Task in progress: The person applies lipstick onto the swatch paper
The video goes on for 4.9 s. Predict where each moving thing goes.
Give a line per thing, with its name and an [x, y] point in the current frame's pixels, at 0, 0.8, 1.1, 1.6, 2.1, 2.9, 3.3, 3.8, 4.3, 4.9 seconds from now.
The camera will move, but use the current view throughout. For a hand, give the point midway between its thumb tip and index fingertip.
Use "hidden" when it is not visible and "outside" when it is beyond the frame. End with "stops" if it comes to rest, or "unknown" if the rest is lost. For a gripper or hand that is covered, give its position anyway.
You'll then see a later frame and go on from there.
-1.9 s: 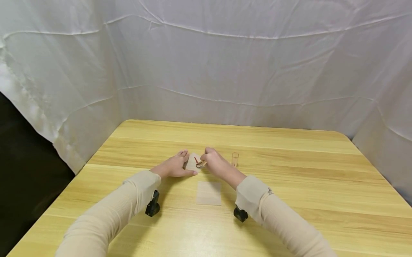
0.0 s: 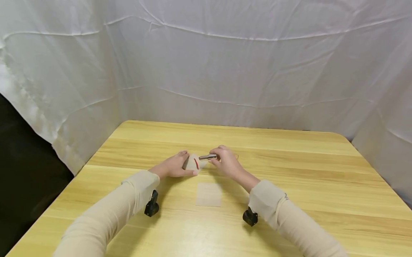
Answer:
red lipstick in metallic tube: [209, 157] [219, 159] [220, 161] [221, 165] [219, 172] [215, 183] stops
left hand: [193, 162] [196, 164] [197, 170] [199, 184] [202, 191] stops
right hand: [210, 158] [220, 159] [222, 161] [222, 165] [221, 172] [217, 184] [215, 184] stops

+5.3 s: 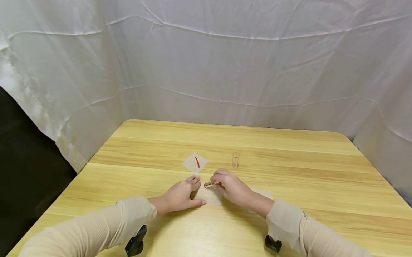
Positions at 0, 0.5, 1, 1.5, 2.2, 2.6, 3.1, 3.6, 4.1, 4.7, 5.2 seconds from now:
red lipstick in metallic tube: [214, 183] [213, 184] [214, 185] [215, 186] [217, 189] [219, 191] [221, 194] [223, 196] [224, 197] [226, 195] [229, 191]
right hand: [213, 184] [213, 185] [215, 186] [216, 188] [218, 189] [220, 191] [223, 194] [225, 197] [226, 197] [227, 197] [230, 193]

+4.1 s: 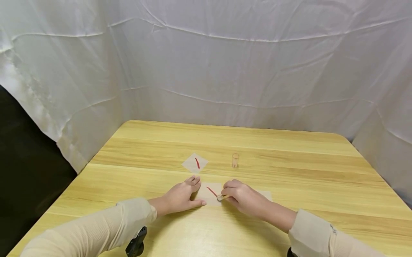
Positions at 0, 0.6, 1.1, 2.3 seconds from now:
red lipstick in metallic tube: [224, 197] [226, 195] [229, 191] [263, 178]
left hand: [204, 192] [204, 192] [204, 192] [222, 180]
right hand: [225, 198] [226, 197] [230, 193] [264, 178]

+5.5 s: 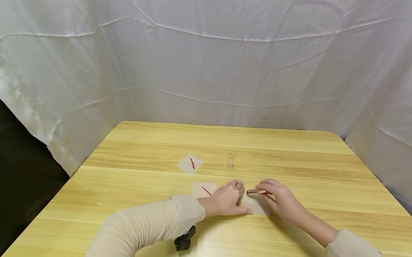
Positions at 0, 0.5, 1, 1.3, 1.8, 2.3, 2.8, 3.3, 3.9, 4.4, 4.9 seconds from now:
red lipstick in metallic tube: [259, 191] [258, 192] [257, 193] [257, 193] [257, 193] [259, 195] [260, 197] [262, 198] [265, 201] [269, 204] [272, 207]
right hand: [260, 193] [259, 193] [259, 194] [258, 194] [259, 195] [261, 196] [262, 198] [264, 200] [268, 203] [270, 205] [273, 207]

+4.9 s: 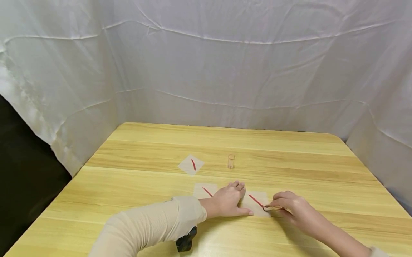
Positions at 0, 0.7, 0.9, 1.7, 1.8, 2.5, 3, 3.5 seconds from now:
red lipstick in metallic tube: [273, 208] [276, 209] [276, 209] [281, 198] [281, 196] [270, 183] [257, 175] [238, 169]
right hand: [274, 209] [276, 211] [277, 211] [284, 198] [284, 196] [272, 184] [259, 178] [243, 173]

